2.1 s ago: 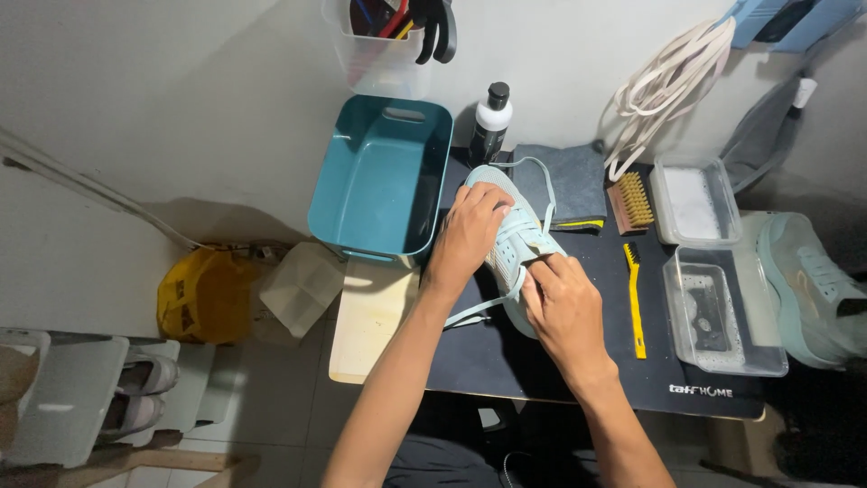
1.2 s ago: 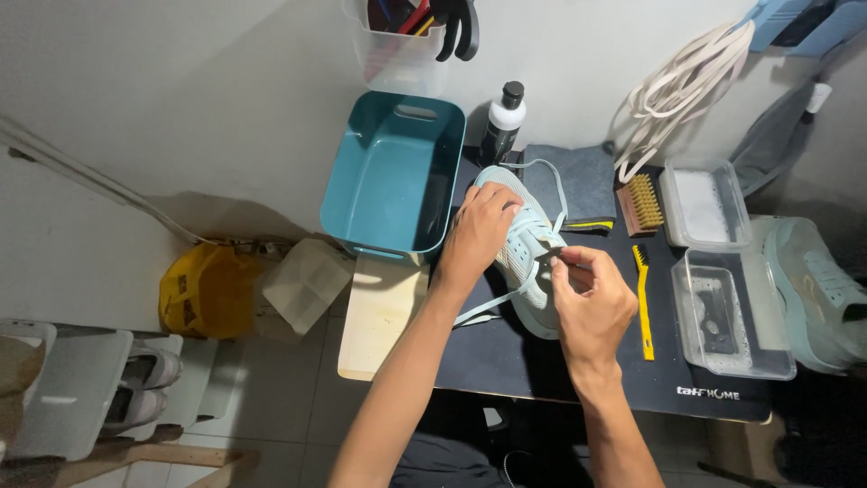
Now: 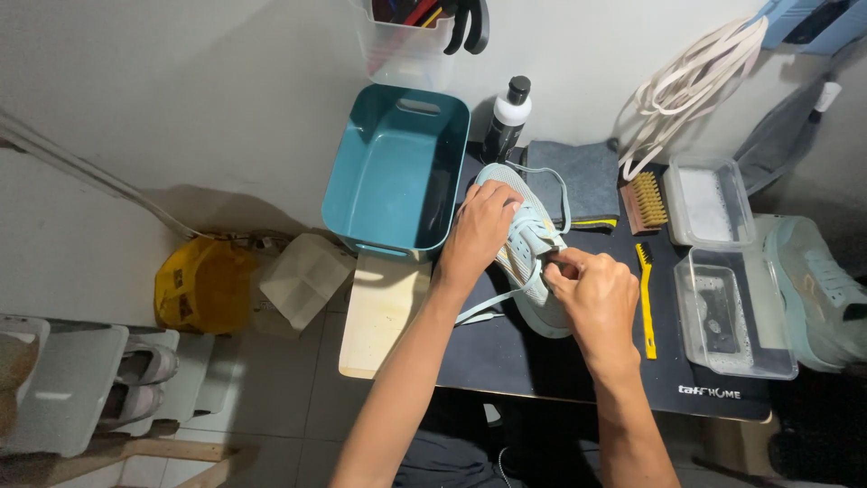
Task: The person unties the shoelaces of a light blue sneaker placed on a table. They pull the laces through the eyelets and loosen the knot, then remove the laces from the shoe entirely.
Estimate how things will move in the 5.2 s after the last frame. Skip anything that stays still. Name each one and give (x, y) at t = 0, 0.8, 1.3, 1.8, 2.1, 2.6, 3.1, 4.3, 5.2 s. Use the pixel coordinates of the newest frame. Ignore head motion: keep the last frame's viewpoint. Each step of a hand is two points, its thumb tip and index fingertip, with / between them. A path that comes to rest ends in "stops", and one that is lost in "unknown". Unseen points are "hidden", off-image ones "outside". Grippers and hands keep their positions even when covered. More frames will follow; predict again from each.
left hand: (516, 204)/(518, 205) (492, 192)/(509, 187) (496, 193)/(509, 188) (507, 201)/(509, 197) stops
right hand: (549, 270)/(550, 268) (556, 268)/(557, 276) (557, 262)/(558, 262) (552, 279)/(545, 277) (561, 262)/(562, 274) (565, 260)/(563, 269) (546, 285)/(550, 293) (550, 280)/(548, 294) (546, 273)/(539, 266)

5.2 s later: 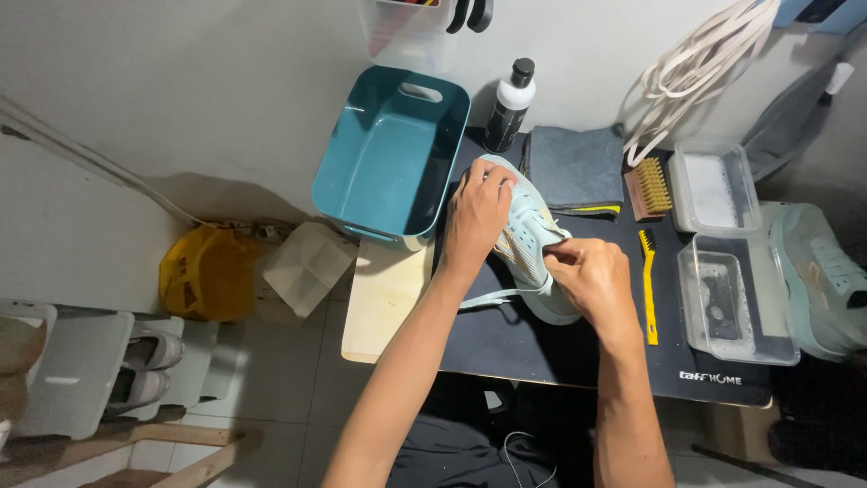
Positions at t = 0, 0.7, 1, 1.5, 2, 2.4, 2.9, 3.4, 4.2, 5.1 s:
light blue sneaker: (528, 237) (531, 235) (530, 236) (530, 237) (530, 237) (538, 240) (540, 241) (537, 240) (529, 242) (548, 239)
light blue shoelace: (532, 224) (536, 223) (537, 225) (536, 225) (538, 231) (588, 283) (600, 294) (543, 305) (543, 305) (535, 214)
left hand: (508, 184)/(508, 185) (511, 186)/(510, 185) (513, 185)/(512, 186) (511, 186)/(511, 187) (512, 184)/(513, 186) (503, 184)/(511, 186) (517, 183)/(514, 185) (519, 168)/(511, 203) (514, 159)/(510, 191) (535, 211)/(531, 206)
right hand: (548, 259)/(542, 253) (573, 251)/(572, 264) (572, 253)/(568, 264) (560, 250)/(561, 260) (544, 255)/(549, 261) (728, 291)/(707, 310) outside (586, 265)/(578, 253) (536, 238)/(535, 232) (545, 232)/(540, 199)

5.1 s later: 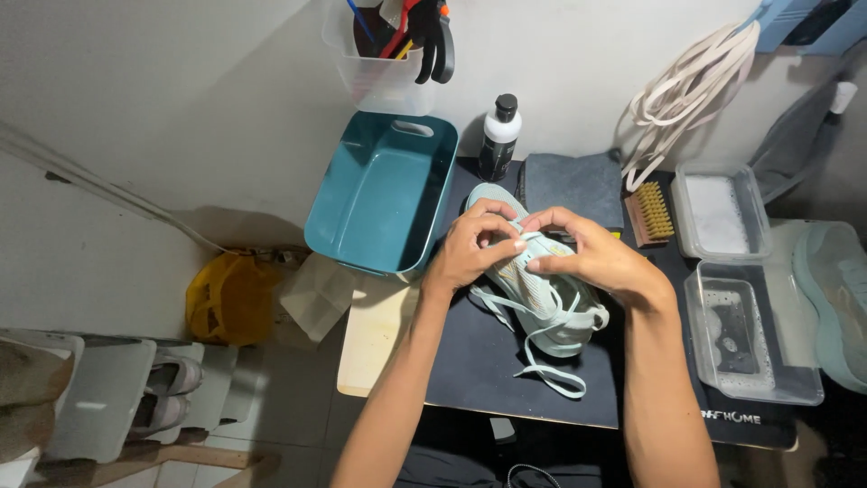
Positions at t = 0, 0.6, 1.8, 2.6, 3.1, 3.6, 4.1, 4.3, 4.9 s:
light blue sneaker: (535, 275) (522, 270) (514, 275) (513, 275) (517, 261) stops
light blue shoelace: (526, 247) (516, 235) (512, 239) (518, 240) (516, 290) (519, 294) (520, 296) (521, 296) (575, 290)
left hand: (521, 247)/(517, 241) (504, 236)/(500, 238) (504, 240)/(501, 244) (520, 245)/(511, 243) (515, 216)/(506, 226) (513, 213)/(505, 221) (515, 216)/(505, 225) stops
right hand: (529, 269)/(525, 234) (539, 290)/(542, 251) (532, 290)/(539, 224) (536, 289)/(536, 267) (561, 291)/(541, 270) (549, 285)/(550, 278) (550, 298)/(543, 278) (546, 308)/(546, 290) (724, 401)/(752, 382)

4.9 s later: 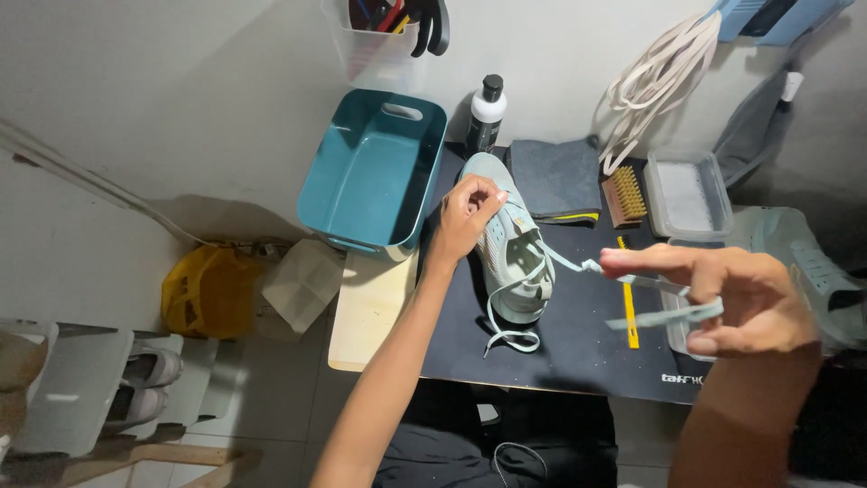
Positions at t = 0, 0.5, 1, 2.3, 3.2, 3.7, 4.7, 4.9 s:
light blue shoelace: (558, 259) (526, 246) (521, 220) (533, 201) (540, 193) stops
left hand: (502, 195)/(495, 206) (507, 199)/(503, 202) (515, 206)/(514, 205) (519, 209)/(517, 202) (517, 197)/(513, 200) (524, 204)/(509, 206) stops
right hand: (692, 336)/(716, 318) (561, 231)/(560, 215) (529, 215)/(529, 212) (556, 198)/(550, 197) (561, 200)/(558, 208) (565, 200)/(561, 206) (558, 207)/(554, 220) (550, 203)/(548, 223)

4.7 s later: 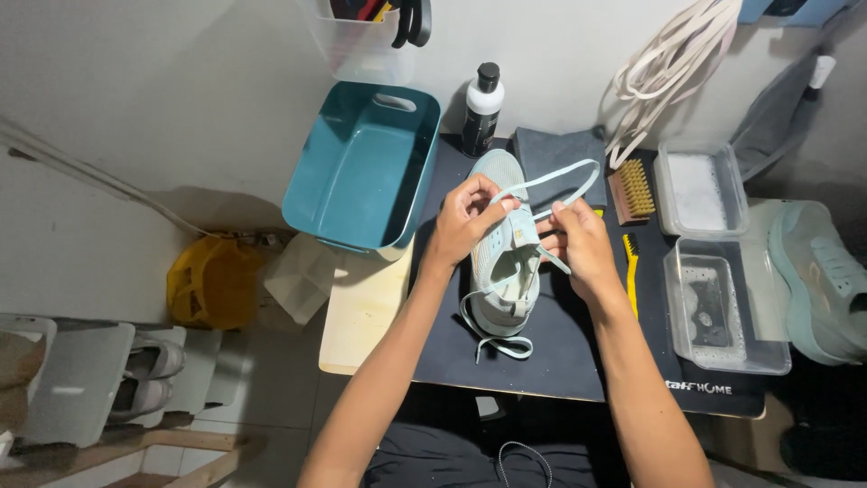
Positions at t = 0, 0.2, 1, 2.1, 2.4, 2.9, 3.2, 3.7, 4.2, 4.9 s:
light blue shoelace: (539, 190) (535, 191) (530, 196) (534, 197) (535, 198) (532, 196) (530, 195) (515, 194) (495, 179) (499, 186)
left hand: (514, 203)/(499, 204) (512, 202)/(499, 204) (511, 195)/(511, 201) (507, 191)/(509, 199) (507, 192)/(507, 199) (506, 190)/(507, 199) (508, 193)/(506, 198) (487, 178)/(491, 185) (476, 177)/(470, 172) (492, 188)/(472, 173)
right hand: (557, 205)/(552, 219) (547, 202)/(545, 222) (537, 213)/(542, 221) (532, 215)/(537, 220) (558, 205)/(560, 212) (542, 213)/(544, 221) (545, 207)/(547, 215) (581, 191)/(555, 195) (550, 214)/(585, 164) (517, 241)/(533, 214)

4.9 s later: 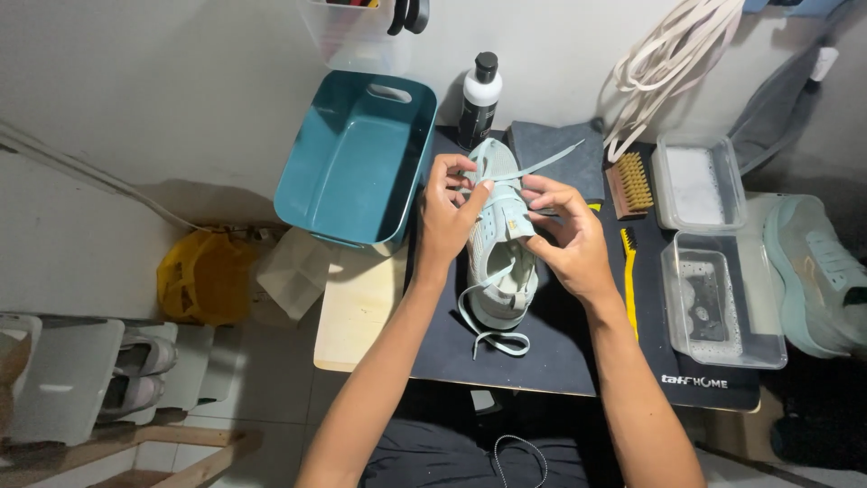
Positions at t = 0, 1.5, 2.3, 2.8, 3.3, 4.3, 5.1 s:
left hand: (491, 182)/(470, 167) (488, 181)/(482, 176) (485, 175)/(480, 172) (474, 166)/(482, 153) (473, 168)/(480, 150) (469, 160)/(483, 156) (468, 170)/(480, 164)
right hand: (516, 236)/(533, 209) (501, 250)/(518, 263) (507, 256)/(517, 265) (504, 251)/(524, 264) (512, 259)/(524, 252) (503, 252)/(516, 255) (500, 250)/(526, 265)

